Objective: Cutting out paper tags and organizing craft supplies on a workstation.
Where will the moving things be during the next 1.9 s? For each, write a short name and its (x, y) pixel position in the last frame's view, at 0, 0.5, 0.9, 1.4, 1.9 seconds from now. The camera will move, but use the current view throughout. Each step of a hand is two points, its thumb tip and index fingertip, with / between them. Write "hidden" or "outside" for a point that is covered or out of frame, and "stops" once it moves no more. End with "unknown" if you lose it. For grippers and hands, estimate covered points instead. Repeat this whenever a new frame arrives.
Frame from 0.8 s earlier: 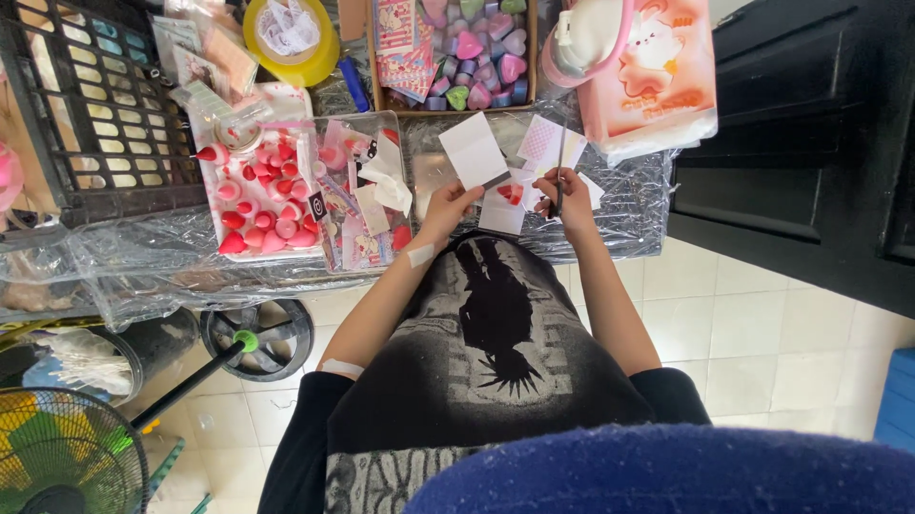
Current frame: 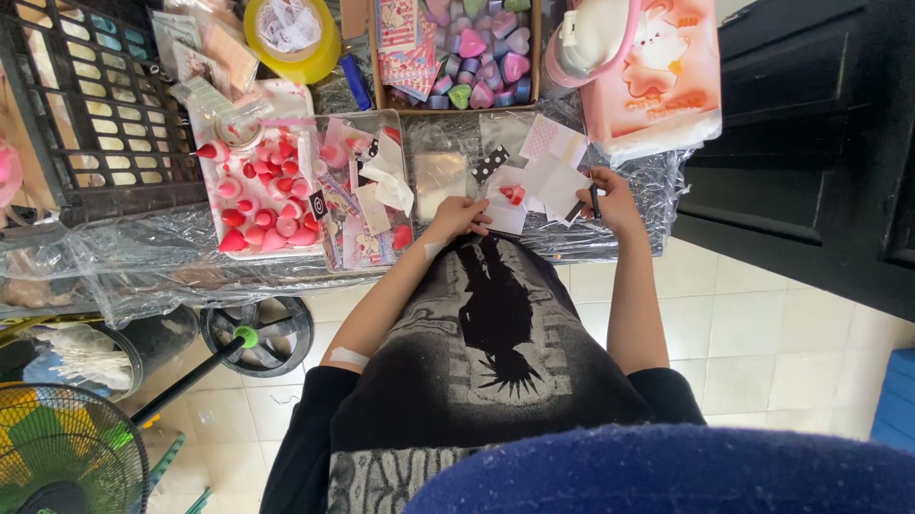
black-handled scissors: (590, 194) (583, 190) (568, 190) (551, 192) (563, 182)
white paper card with dark edge: (558, 187) (551, 191) (536, 190) (518, 187) (531, 170)
small clear packet with red item: (512, 194) (494, 182) (489, 175) (473, 180) (484, 200)
black polka-dot tag: (490, 163) (486, 142) (485, 131) stops
left hand: (487, 204)/(486, 217) (464, 173)/(467, 174) (459, 169)/(462, 170) (443, 170)/(448, 172) (465, 181)/(461, 173)
right hand: (579, 193)/(581, 177) (571, 202)/(573, 185) (558, 201)/(559, 186) (539, 201)/(540, 185) (546, 189)/(550, 175)

